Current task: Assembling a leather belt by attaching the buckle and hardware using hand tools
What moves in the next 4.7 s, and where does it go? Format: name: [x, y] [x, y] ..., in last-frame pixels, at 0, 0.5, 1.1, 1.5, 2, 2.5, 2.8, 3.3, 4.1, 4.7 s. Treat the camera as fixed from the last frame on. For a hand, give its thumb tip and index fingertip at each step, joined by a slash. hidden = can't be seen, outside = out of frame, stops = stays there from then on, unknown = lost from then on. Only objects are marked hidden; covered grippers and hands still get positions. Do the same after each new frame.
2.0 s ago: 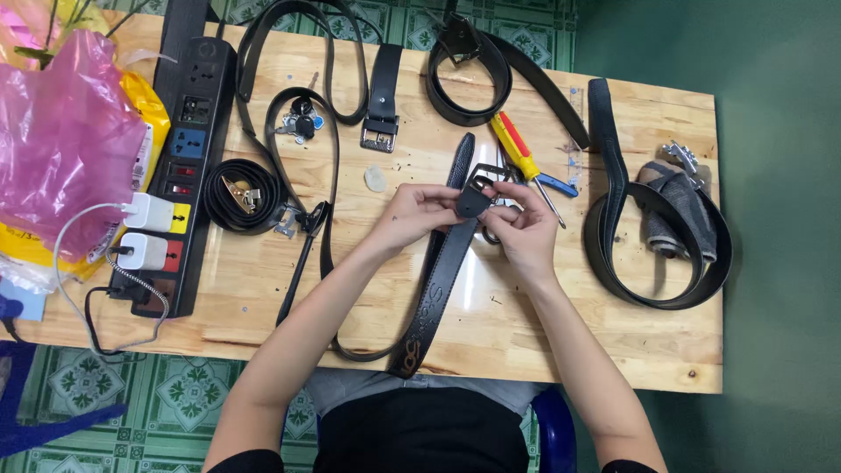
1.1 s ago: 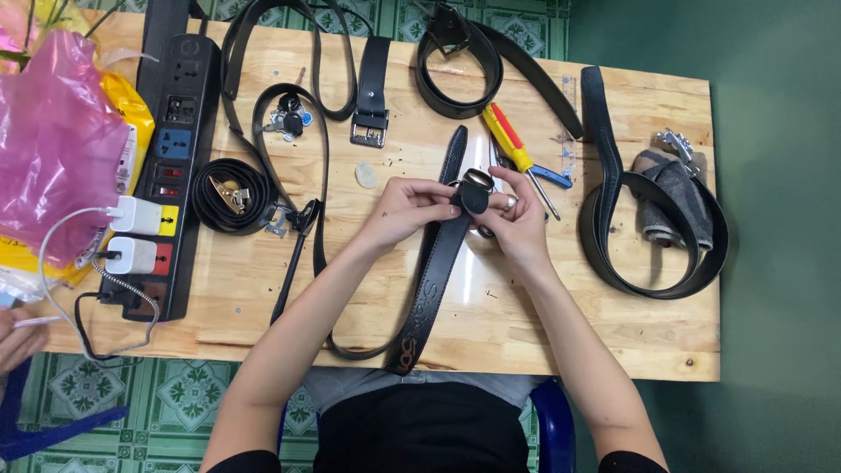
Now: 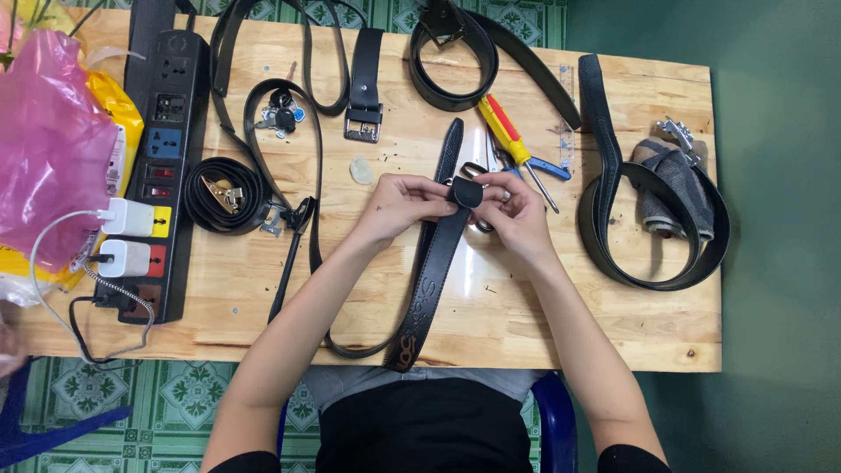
left hand: [457, 211]/[454, 189] [456, 212]/[453, 187] [386, 139]/[388, 139] [368, 136]/[367, 133] [369, 136]/[371, 135] [369, 144]/[369, 141] [368, 154]/[368, 149] [367, 171]/[364, 171] [372, 161]/[376, 158] [378, 156]/[376, 153]

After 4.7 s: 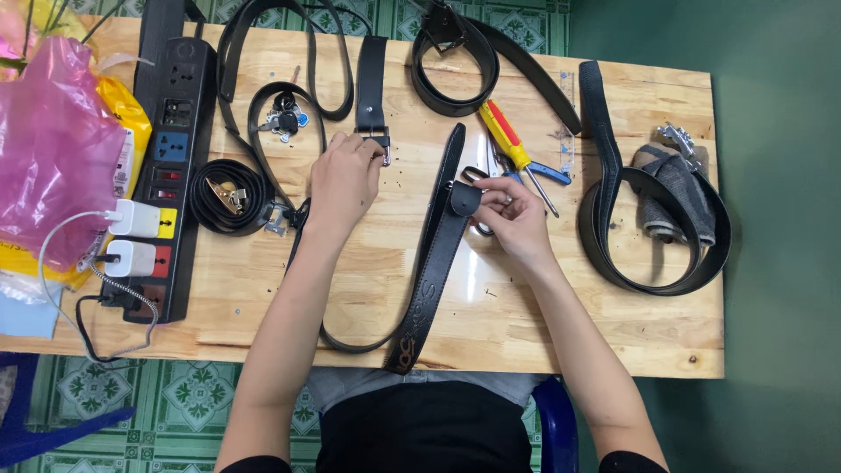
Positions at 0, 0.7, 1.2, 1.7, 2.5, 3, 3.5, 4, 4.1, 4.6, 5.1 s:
dark metal belt buckle: [456, 187] [457, 186] [456, 187] [474, 179] [465, 187] stops
left hand: [381, 160]/[380, 157] [383, 147]/[381, 152] [366, 130]/[369, 136] [439, 183]/[439, 174] [450, 210]/[454, 196] [452, 213]/[454, 198] [451, 218]/[454, 195] [449, 211]/[451, 192] [448, 211]/[450, 193] [448, 208]/[454, 191] [460, 217]/[452, 182]

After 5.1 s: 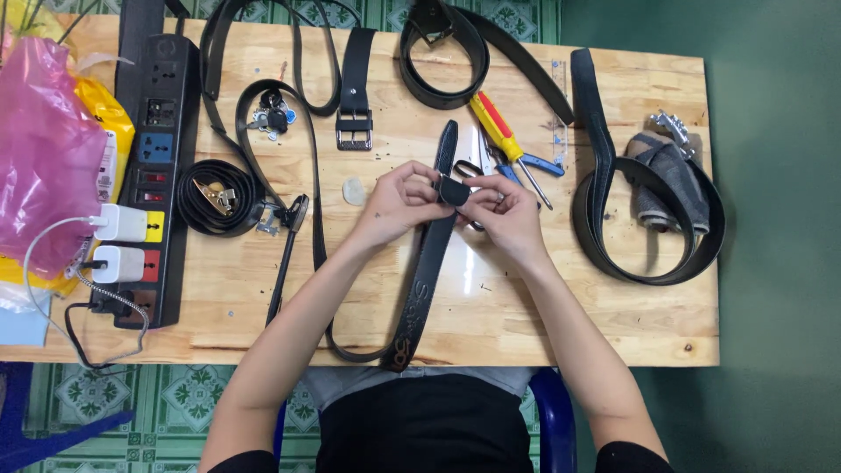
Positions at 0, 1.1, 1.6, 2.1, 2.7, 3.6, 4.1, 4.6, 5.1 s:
black leather belt with embossed lettering: [430, 267] [423, 269] [429, 270] [430, 269] [426, 269] [422, 276] [423, 273] [411, 265] [409, 268]
short black strap with double-prong buckle: [353, 91] [353, 91] [353, 91] [353, 91] [353, 91] [353, 91] [350, 82] [351, 69] [365, 87]
left hand: [451, 213]/[442, 177] [457, 221]/[450, 211] [449, 225]/[442, 210] [444, 224]/[441, 211] [448, 210]/[443, 210] [446, 216]/[442, 215] [447, 229]/[436, 223] [435, 219]/[430, 217] [434, 220]/[428, 218]
right hand: [462, 211]/[465, 181] [455, 204]/[460, 177] [450, 210]/[458, 179] [450, 215]/[459, 184] [447, 213]/[460, 187] [469, 187]/[471, 176] [359, 143]/[358, 129] [356, 123]/[358, 100] [364, 153]/[373, 146]

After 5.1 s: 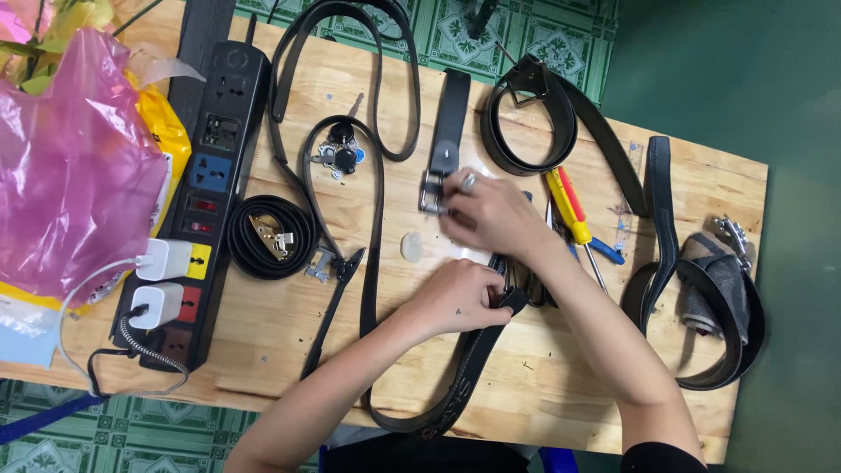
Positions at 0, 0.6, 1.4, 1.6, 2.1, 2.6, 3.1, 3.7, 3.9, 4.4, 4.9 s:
right hand: [440, 220]/[451, 214] [445, 239]/[433, 220] [432, 256]/[428, 255] [436, 252]/[429, 253] [468, 241]/[467, 240] [629, 310]/[637, 312] [630, 321]/[636, 319] [624, 318]/[635, 314] [622, 316]/[633, 313] [623, 314]/[631, 316] [635, 324]/[651, 325]

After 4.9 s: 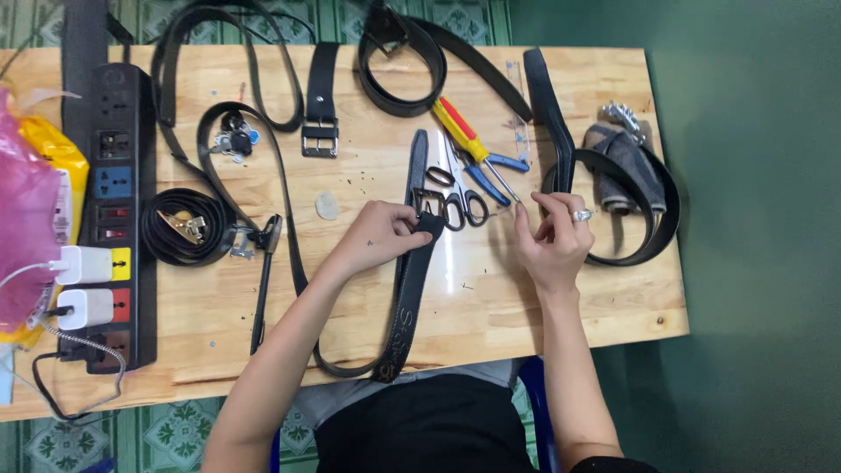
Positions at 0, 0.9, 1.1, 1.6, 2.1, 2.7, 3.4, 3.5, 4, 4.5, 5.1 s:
dark metal belt buckle: [428, 204] [418, 196] [424, 195] [430, 191] [432, 191] [431, 189] [431, 188] [431, 188] [429, 185] [425, 190] [424, 192]
yellow and red screwdriver: [470, 142] [496, 118] [542, 115] [546, 168] [511, 204] [504, 210] [500, 219] [497, 219] [497, 227] [517, 171] [496, 175]
left hand: [424, 241]/[417, 236] [421, 219]/[416, 213] [423, 221]/[394, 195] [430, 227]/[439, 194] [429, 243]/[436, 200] [427, 242]/[433, 200] [427, 241]/[434, 199] [428, 240]/[432, 199] [425, 237]/[423, 195] [424, 235]/[426, 193] [423, 230]/[433, 224]
right hand: [524, 203]/[534, 198] [480, 125]/[501, 88] [533, 122]/[557, 87] [538, 176]/[572, 148] [483, 215]/[546, 184] [474, 224]/[533, 198] [467, 231]/[527, 209] [462, 232]/[520, 207] [439, 226]/[431, 203] [468, 193]/[470, 175] [454, 197]/[455, 186]

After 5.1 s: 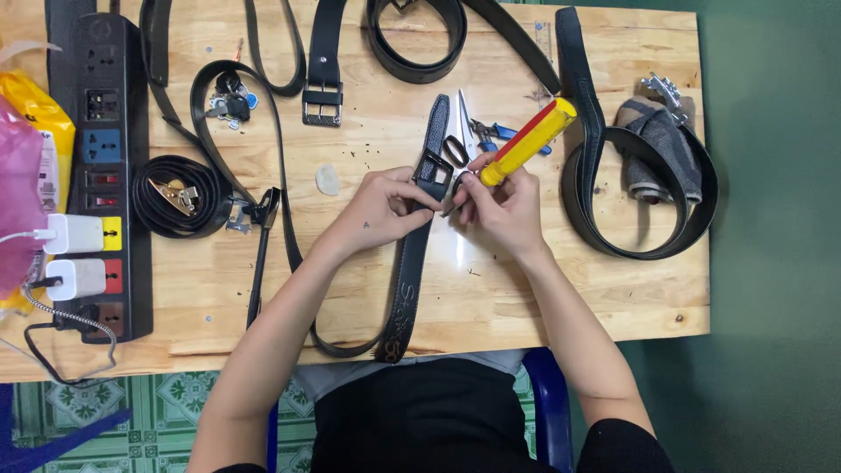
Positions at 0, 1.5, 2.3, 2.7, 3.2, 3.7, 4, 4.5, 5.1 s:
yellow and red screwdriver: [514, 154] [527, 155] [497, 149] [504, 144] [502, 154] [500, 166] [497, 167] [489, 191] [479, 215]
left hand: [429, 212]/[440, 206] [448, 230]/[438, 216] [446, 221]/[436, 210] [441, 231]/[440, 215] [432, 222]/[443, 198] [430, 225]/[440, 197] [432, 224]/[442, 193] stops
right hand: [465, 178]/[467, 166] [471, 179]/[473, 167] [460, 188]/[445, 179] [460, 191]/[453, 184] [459, 192]/[454, 180] [455, 192]/[451, 185] [452, 193]/[447, 185] [447, 206]/[442, 197] [448, 216]/[440, 203]

